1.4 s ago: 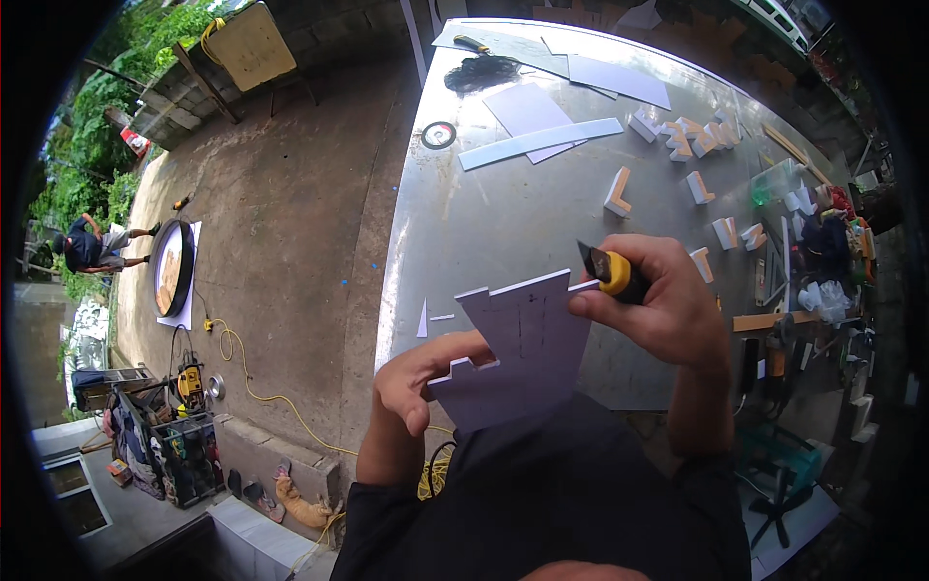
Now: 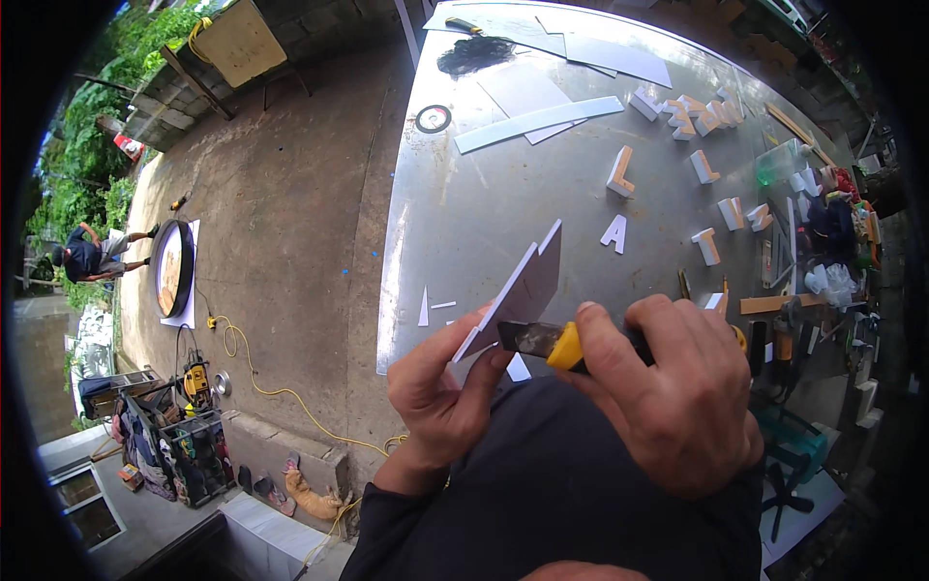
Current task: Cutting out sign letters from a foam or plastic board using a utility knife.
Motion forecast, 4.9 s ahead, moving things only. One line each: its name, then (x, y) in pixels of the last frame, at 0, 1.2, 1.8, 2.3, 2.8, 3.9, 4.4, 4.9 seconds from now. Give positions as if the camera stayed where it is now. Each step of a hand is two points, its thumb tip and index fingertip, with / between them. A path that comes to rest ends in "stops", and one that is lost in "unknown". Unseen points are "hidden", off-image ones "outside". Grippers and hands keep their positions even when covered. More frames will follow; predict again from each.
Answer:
notched white foam board: (520, 298) (509, 323) (500, 293) (490, 284) (491, 269) (447, 250) (443, 248) (443, 241)
yellow and black utility knife: (588, 347) (588, 356) (569, 337) (552, 327) (550, 308) (500, 302) (499, 294) (499, 288)
left hand: (495, 349)/(484, 312) (478, 361)/(467, 323) (457, 343)/(447, 315) (448, 333)/(438, 307) (453, 320)/(443, 293) (400, 318)/(384, 308) (401, 308)/(386, 304) (407, 301)/(390, 299)
right hand: (609, 354)/(599, 319) (572, 390)/(596, 304) (548, 361)/(580, 293) (529, 352)/(569, 290) (531, 333)/(568, 284) (496, 325)/(517, 272) (491, 314)/(517, 266) (484, 306)/(516, 258)

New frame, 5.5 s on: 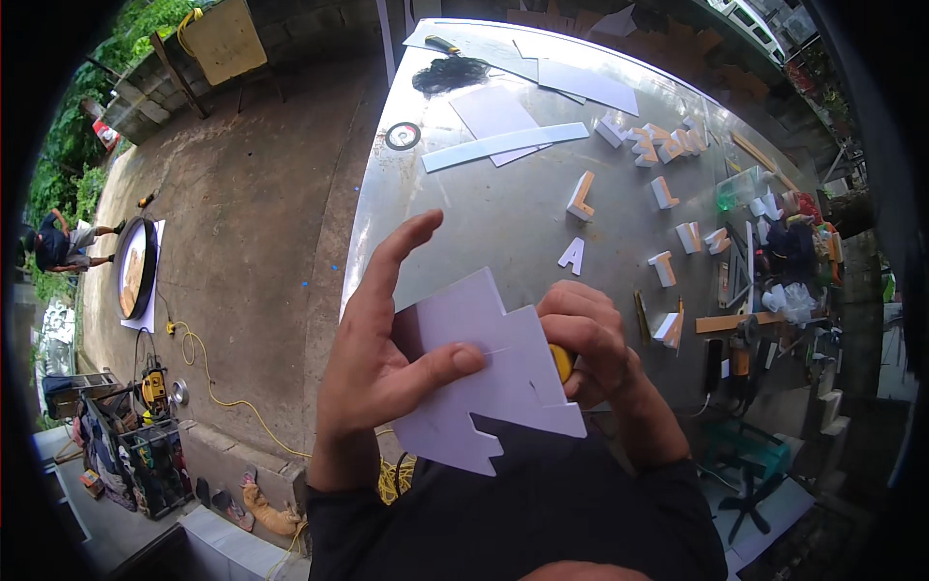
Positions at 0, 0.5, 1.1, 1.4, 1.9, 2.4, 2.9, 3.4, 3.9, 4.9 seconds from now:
notched white foam board: (479, 385) (513, 409) (506, 417) (512, 412) (508, 405) (505, 405) (502, 405) (501, 402) (506, 401) (516, 403)
left hand: (476, 384)/(427, 234) (523, 394)/(528, 358) (549, 410)/(539, 374) (544, 408)/(534, 375) (554, 392)/(535, 368) unknown
right hand: (543, 402)/(528, 333) (603, 395)/(556, 338) (578, 393)/(546, 341) (569, 384)/(545, 340) (570, 384)/(540, 338) (562, 383)/(542, 336) (558, 375)/(544, 334) (560, 369)/(545, 332) (565, 371)/(544, 333) (584, 375)/(557, 327)

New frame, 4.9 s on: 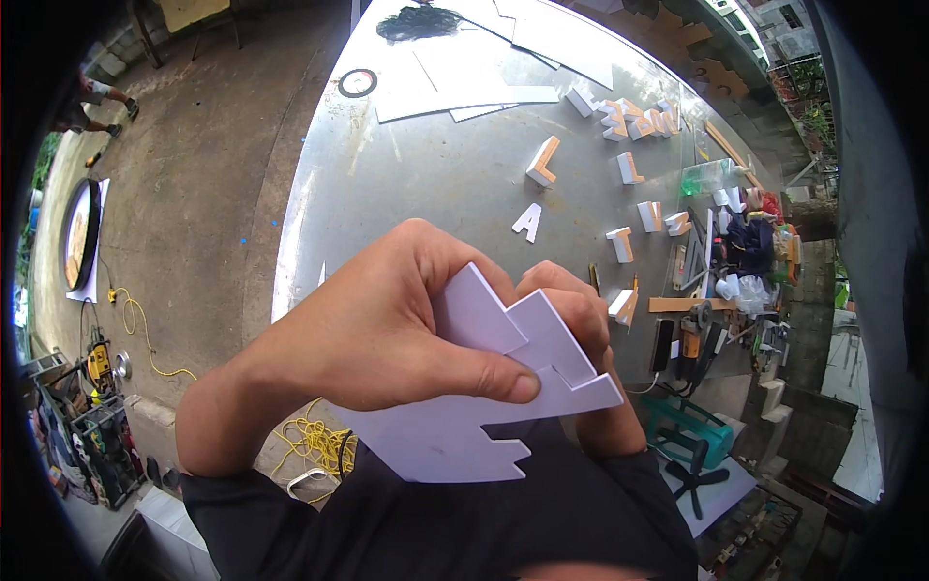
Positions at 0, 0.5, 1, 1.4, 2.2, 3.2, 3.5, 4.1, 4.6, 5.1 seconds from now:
notched white foam board: (479, 404) (425, 268) (460, 319) (461, 319) (419, 364) (437, 369) (432, 370) (452, 365) (444, 359) (500, 324)
yellow and black utility knife: hidden (582, 264) (597, 310) (540, 332) (530, 383) (541, 361) (539, 350) (543, 352) (537, 334) (575, 310)
left hand: (520, 392)/(512, 348) (417, 172)/(433, 163) (391, 234)/(406, 214) (450, 301)/(378, 205) (225, 374)/(374, 301) (332, 473)/(443, 312) (351, 495)/(434, 309) (335, 543)/(449, 330) (421, 550)/(440, 316) (516, 507)/(498, 330)
right hand: (555, 369)/(522, 308) (596, 275)/(559, 250) (565, 351)/(558, 301) (484, 356)/(509, 317) (527, 403)/(548, 342) (561, 385)/(566, 326) (571, 357)/(560, 305) (583, 345)/(565, 313) (568, 331)/(556, 295) (539, 302)/(553, 263)

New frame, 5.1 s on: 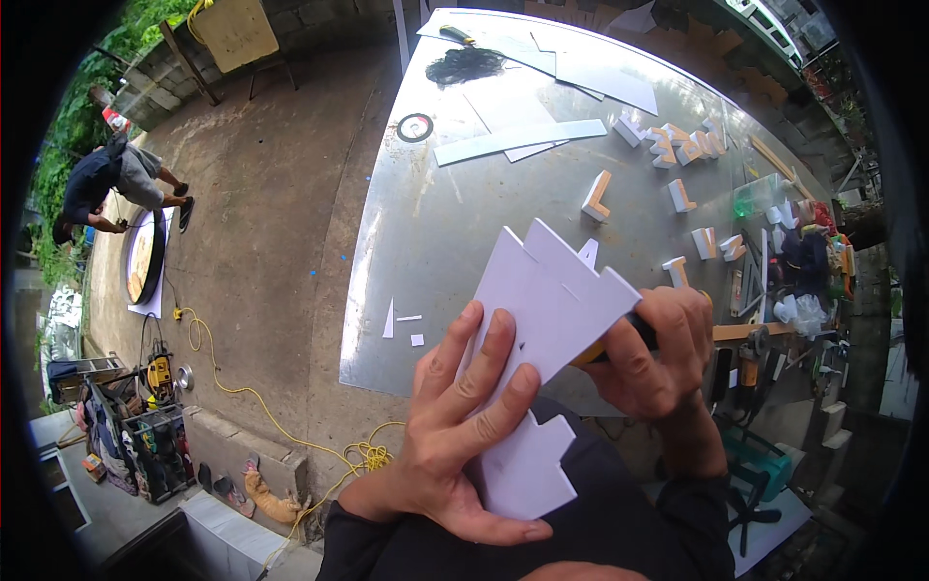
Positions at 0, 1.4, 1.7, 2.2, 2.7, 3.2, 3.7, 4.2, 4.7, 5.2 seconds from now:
notched white foam board: (540, 356) (597, 356) (603, 363) (597, 378) (602, 386) (552, 327) (546, 329) (435, 349) (436, 370) (446, 369)
yellow and black utility knife: (610, 343) hidden hidden hidden (594, 260) (598, 246) (639, 308) (577, 346) (521, 394) (520, 387)
left hand: (546, 519)/(536, 361) (579, 363)/(585, 347) (577, 369)/(583, 353) (578, 391)/(582, 374) (577, 402)/(582, 382) (502, 339)/(520, 316) (497, 304)/(508, 270) (445, 282)/(510, 233) (448, 303)/(525, 238) (444, 306)/(523, 238)
right hand: (579, 336)/(588, 301) (573, 261)/(607, 240) (561, 253)/(592, 229) (550, 247)/(576, 216) (555, 262)/(580, 229) (579, 260)/(575, 229) (678, 288)/(621, 286) (579, 367)/(557, 335) (509, 428)/(519, 368) (509, 418)/(516, 368)

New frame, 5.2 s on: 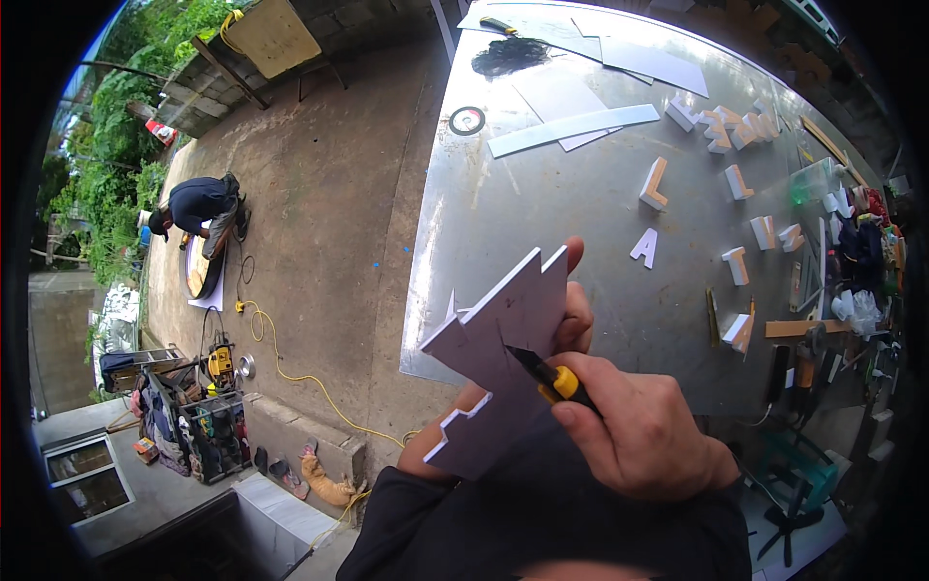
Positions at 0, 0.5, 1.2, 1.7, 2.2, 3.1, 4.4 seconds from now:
notched white foam board: (496, 363) (520, 350) (612, 374) (633, 388) (644, 365) (654, 369) (655, 380)
yellow and black utility knife: (566, 383) (582, 356) hidden hidden hidden hidden hidden
left hand: (495, 302)/(574, 234) (497, 321)/(514, 226) (595, 333)/(608, 320) (609, 347)/(623, 340) (601, 340)/(624, 322) (608, 340)/(634, 311) (608, 338)/(638, 316)
right hand: (552, 414)/(563, 365) (579, 383)/(578, 340) (626, 349)/(628, 341) (635, 354)/(632, 335) unknown

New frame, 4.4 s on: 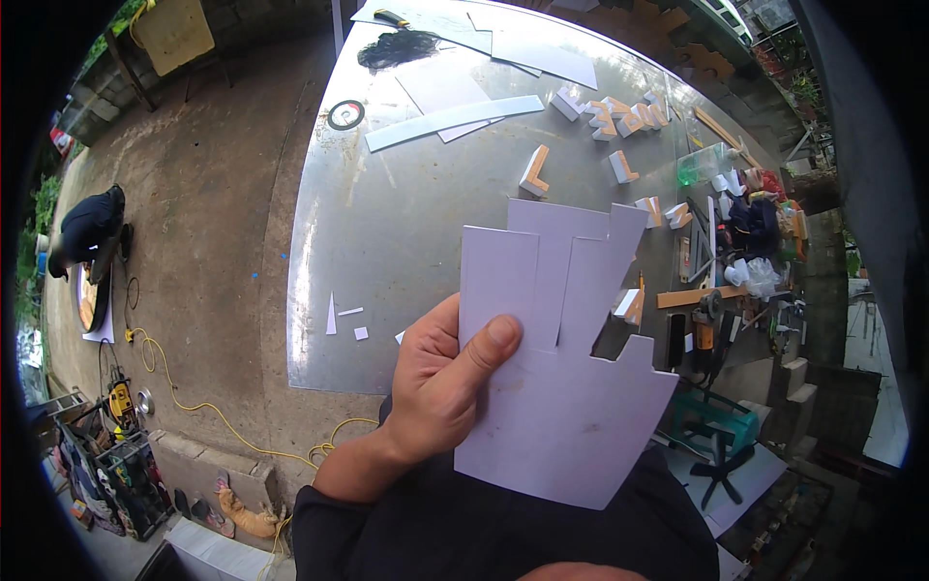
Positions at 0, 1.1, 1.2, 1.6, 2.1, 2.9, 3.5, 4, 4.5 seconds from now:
notched white foam board: (559, 356) (544, 339) (542, 338) (523, 330) (549, 393) (462, 300) (379, 326) (389, 331) (400, 333)
yellow and black utility knife: hidden hidden hidden hidden (560, 195) (658, 338) (521, 363) (486, 362) (485, 357)
left hand: (502, 318)/(530, 294) (492, 317)/(513, 289) (492, 320)/(511, 292) (475, 309)/(489, 282) (522, 343)/(530, 318) (407, 308)/(422, 271) (386, 300)/(464, 299) (324, 296)/(437, 241) (324, 310)/(432, 243)
right hand: (512, 316)/(513, 280) (513, 287)/(513, 244) (513, 283)/(513, 241) (515, 272)/(517, 232) (582, 203)/(562, 191) (622, 357)/(643, 300) (516, 384)/(519, 315) (493, 382)/(493, 328) (491, 377)/(485, 324)

